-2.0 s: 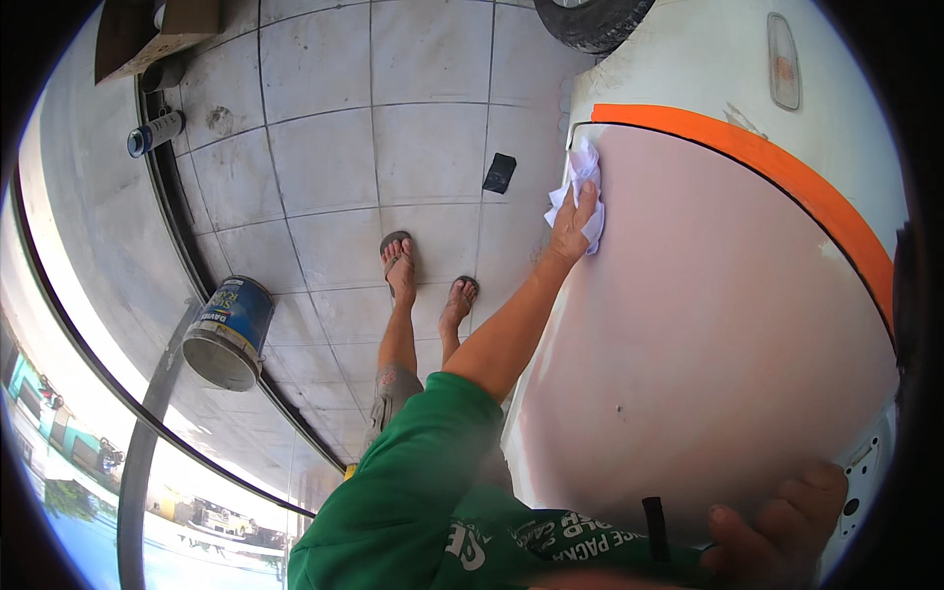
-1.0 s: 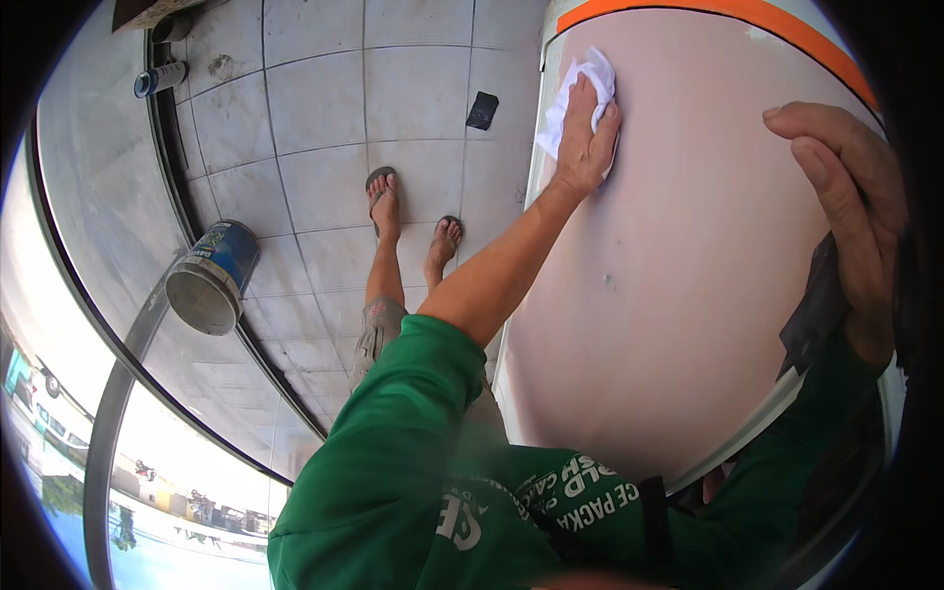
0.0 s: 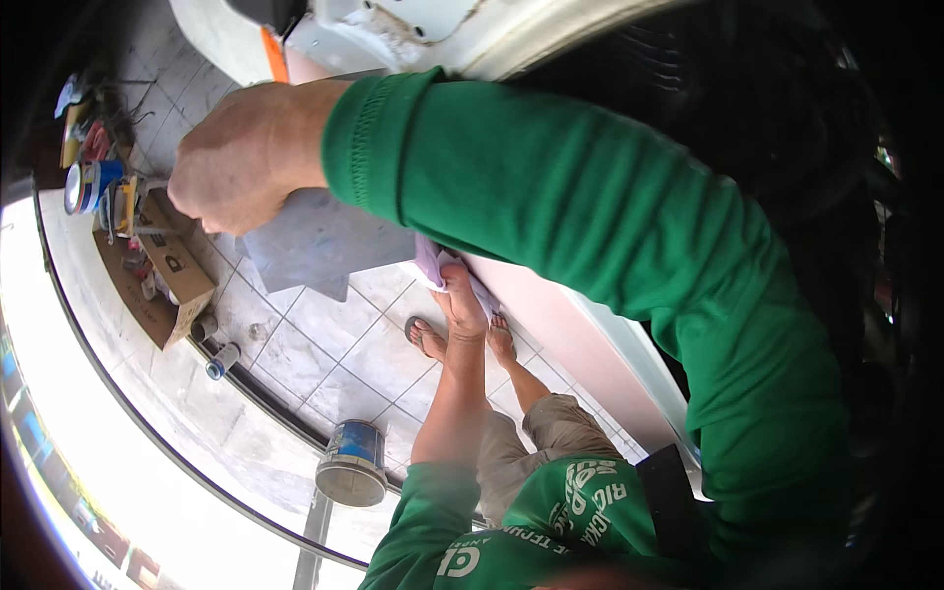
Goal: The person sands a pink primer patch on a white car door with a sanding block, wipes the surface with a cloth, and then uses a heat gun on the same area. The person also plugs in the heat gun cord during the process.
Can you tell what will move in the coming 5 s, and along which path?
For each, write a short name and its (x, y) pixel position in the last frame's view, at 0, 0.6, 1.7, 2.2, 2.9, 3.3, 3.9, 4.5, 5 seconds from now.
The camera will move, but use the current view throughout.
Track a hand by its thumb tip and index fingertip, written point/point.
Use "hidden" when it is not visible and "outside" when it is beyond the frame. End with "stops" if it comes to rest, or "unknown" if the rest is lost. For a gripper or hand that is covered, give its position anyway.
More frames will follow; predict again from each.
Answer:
white cloth: (445, 274) (404, 193) (528, 327) (463, 252) (390, 203) (462, 254) (474, 240) (677, 417) (695, 446)
gray metal putty spreader: (317, 243) (297, 216) (321, 192) (266, 268) (258, 274) (281, 254) hidden hidden hidden
gray metal putty spreader: (354, 239) (292, 225) (328, 194) (270, 270) (260, 275) (294, 255) (784, 454) (738, 537) (705, 563)
left hand: (455, 241)/(436, 223) (454, 198)/(394, 167) (532, 305)/(510, 288) (458, 240)/(459, 229) (450, 209)/(381, 177) (515, 270)/(483, 247) (551, 263)/(473, 188) (669, 439)/(703, 409) (700, 452)/(724, 439)
right hand: (230, 211)/(228, 199) (157, 182)/(179, 164) (185, 155)/(198, 145) (145, 243)/(170, 229) (139, 252)/(156, 229) (122, 232)/(147, 209) (746, 408)/(711, 385) (735, 508)/(722, 501) (688, 551)/(677, 548)

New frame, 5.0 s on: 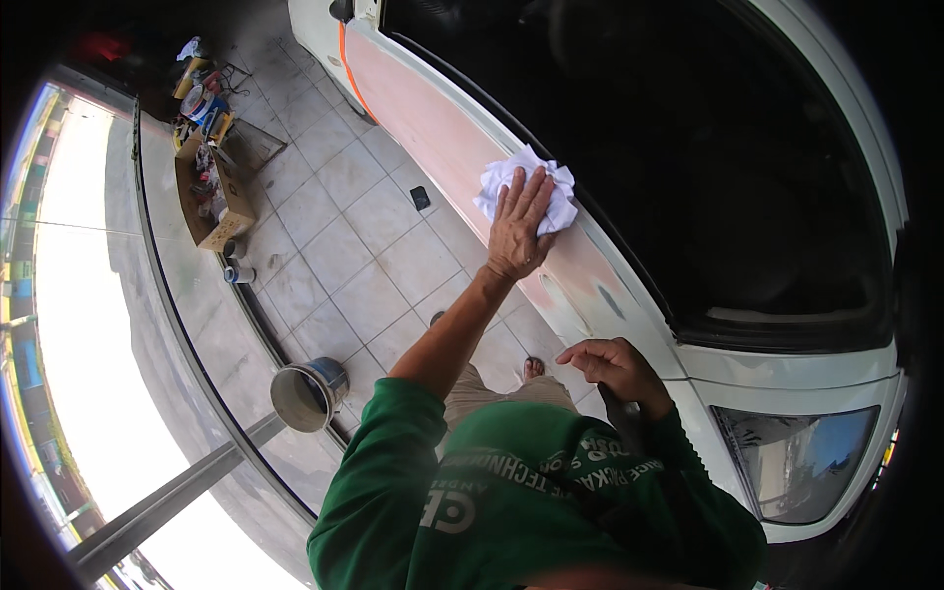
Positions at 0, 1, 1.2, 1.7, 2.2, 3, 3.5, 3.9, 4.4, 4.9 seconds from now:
white cloth: (527, 192) (589, 398) (560, 391) (674, 383) (687, 325) (683, 322) (680, 319) (661, 198) (676, 193) (734, 300)
gray metal putty spreader: hidden hidden hidden hidden hidden hidden hidden (619, 284) (536, 258) (486, 176)
gray metal putty spreader: (622, 417) (678, 436) (676, 437) (725, 453) (733, 412) (737, 402) (734, 404) (627, 294) (658, 300) (725, 430)
left hand: (558, 232)/(551, 179) (575, 383)/(579, 363) (511, 386)/(555, 352) (608, 311)/(578, 277) (477, 119)/(441, 117) (538, 136)/(489, 121) (583, 251)/(570, 231) (634, 323)/(626, 303) (532, 264)/(537, 261) (483, 163)/(486, 161)
right hand: (575, 359)/(563, 365) (655, 396)/(637, 380) (648, 408)/(627, 379) (707, 395)/(694, 400) (728, 344)/(714, 323) (723, 332)/(706, 319) (719, 317)/(700, 308) (662, 209)/(655, 215) (700, 194)/(688, 188) (767, 320)/(758, 311)

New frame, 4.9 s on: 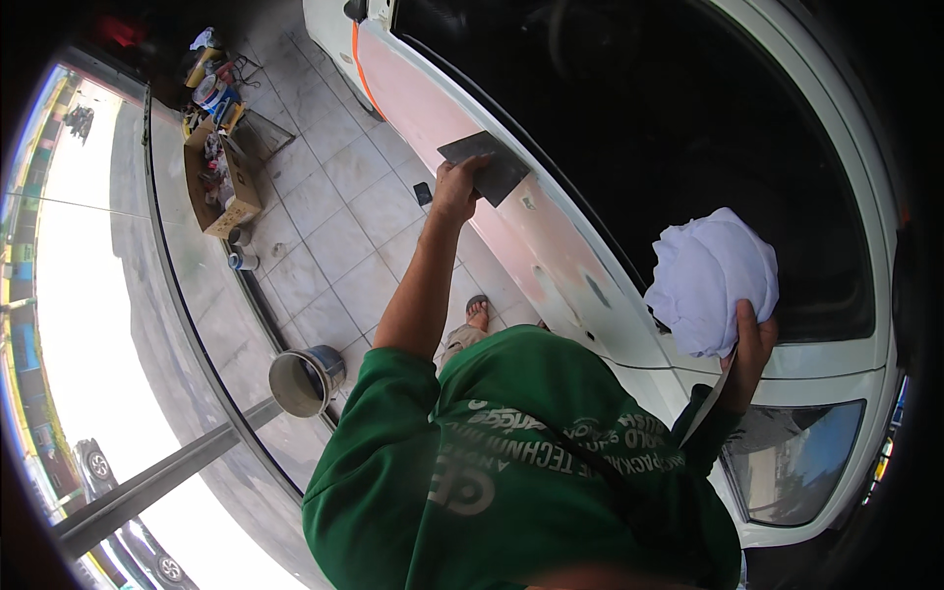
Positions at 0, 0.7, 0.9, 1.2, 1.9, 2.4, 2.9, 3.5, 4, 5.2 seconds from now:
white cloth: (712, 282) (706, 300) (695, 292) (621, 320) (628, 374) (637, 384) (637, 375) (607, 451) (502, 426) (240, 180)
gray metal putty spreader: (485, 167) (486, 166) (449, 131) (576, 247) (655, 310) (673, 330) (683, 339) (610, 406) (454, 385) (325, 143)
gray metal putty spreader: (706, 406) (707, 410) (706, 401) (659, 358) (667, 419) (672, 434) (677, 449) (593, 452) (522, 447) (370, 188)
left hand: (483, 155)/(486, 154) (485, 144)/(489, 142) (454, 125)/(455, 123) (572, 229)/(578, 215) outside (484, 104)/(466, 89) (605, 356)/(604, 329) (524, 387)/(533, 382) (415, 373)/(457, 367) (236, 183)/(239, 179)
right hand: (744, 299)/(737, 293) (738, 319)/(732, 312) (731, 302)/(734, 276) (649, 294)/(624, 277) (662, 337)/(652, 332) (676, 356)/(667, 350) (688, 372)/(678, 361) (623, 425)/(611, 420) (470, 402)/(465, 401) (327, 149)/(342, 159)

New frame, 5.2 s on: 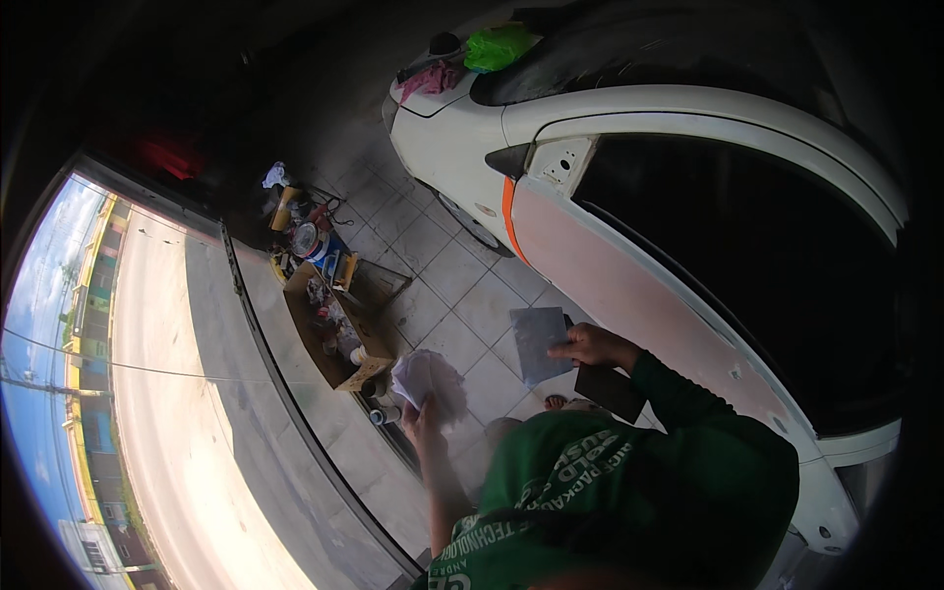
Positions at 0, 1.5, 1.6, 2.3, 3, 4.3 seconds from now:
white cloth: (428, 383) (503, 95) stops
gray metal putty spreader: (540, 344) (465, 314) (469, 322) (445, 321) (373, 253) (362, 267)
gray metal putty spreader: (609, 392) (505, 342) (501, 347) (450, 357) (385, 255) (407, 224)
left hand: (431, 394)/(428, 385) (472, 298)/(490, 304) (474, 309)/(490, 309) (443, 318)/(458, 323) (368, 251)/(385, 223) (364, 276)/(363, 251)
right hand: (552, 356)/(561, 358) (571, 314)/(566, 336) (567, 316)/(561, 337) (469, 354)/(493, 324) (388, 247)/(400, 222) (429, 220)/(425, 182)

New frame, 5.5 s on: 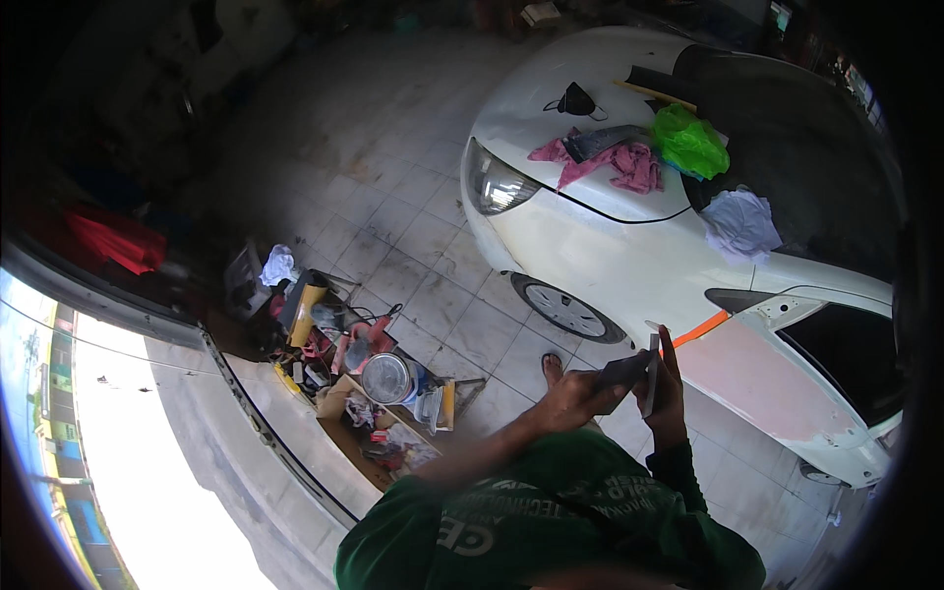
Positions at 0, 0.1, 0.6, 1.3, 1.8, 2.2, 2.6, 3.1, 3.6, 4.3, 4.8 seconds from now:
gray metal putty spreader: (624, 370) (606, 342) (497, 259) (368, 156) (396, 113) (411, 92) (420, 81) (465, 62) (526, 42) (594, 28) (627, 35)
gray metal putty spreader: (652, 375) (633, 347) (519, 216) (429, 113) (434, 84) (424, 58) (473, 55) (528, 31) hidden hidden hidden
left hand: (617, 394)/(611, 389) (600, 363)/(594, 361) (489, 270)/(493, 264) (362, 158)/(365, 160) (371, 181)/(368, 191) (394, 127)/(391, 136) (423, 78)/(419, 82) (472, 61)/(469, 66) (524, 44)/(522, 46) (599, 27)/(597, 32) (600, 33)/(598, 37)
right hand: (656, 356)/(660, 330) (639, 328)/(636, 307) (521, 195)/(494, 200) (431, 97)/(423, 111) (434, 71)/(425, 81) (417, 52)/(418, 61) (476, 44)/(475, 55) (530, 22)/(529, 31) (553, 35)/(554, 47) (590, 51)/(580, 62) (662, 38)/(662, 50)

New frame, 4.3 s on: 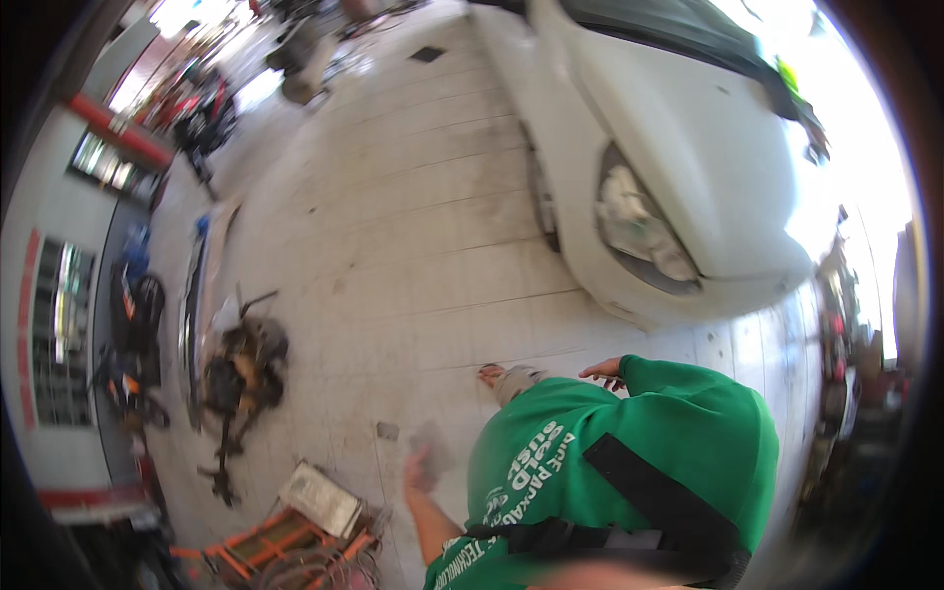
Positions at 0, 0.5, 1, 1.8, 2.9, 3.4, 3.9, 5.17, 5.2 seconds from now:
gray metal putty spreader: (429, 454) (334, 398) (276, 354) hidden hidden (222, 136) (233, 86) hidden hidden
gray metal putty spreader: hidden hidden hidden (277, 165) (262, 97) (240, 96) (245, 64) (246, 39) (245, 39)
left hand: (424, 445)/(432, 441) (399, 444)/(405, 447) (276, 349)/(276, 355) (242, 258)/(246, 267) (223, 164)/(225, 172) (222, 133)/(223, 137) (231, 86)/(233, 89) (239, 36)/(242, 38) (239, 36)/(241, 39)
right hand: (578, 377)/(592, 383) (331, 289)/(353, 287) (352, 254)/(381, 267) (269, 165)/(272, 168) (255, 97)/(258, 101) (236, 97)/(239, 101) (242, 63)/(243, 67) (242, 39)/(244, 42) (241, 38)/(243, 42)

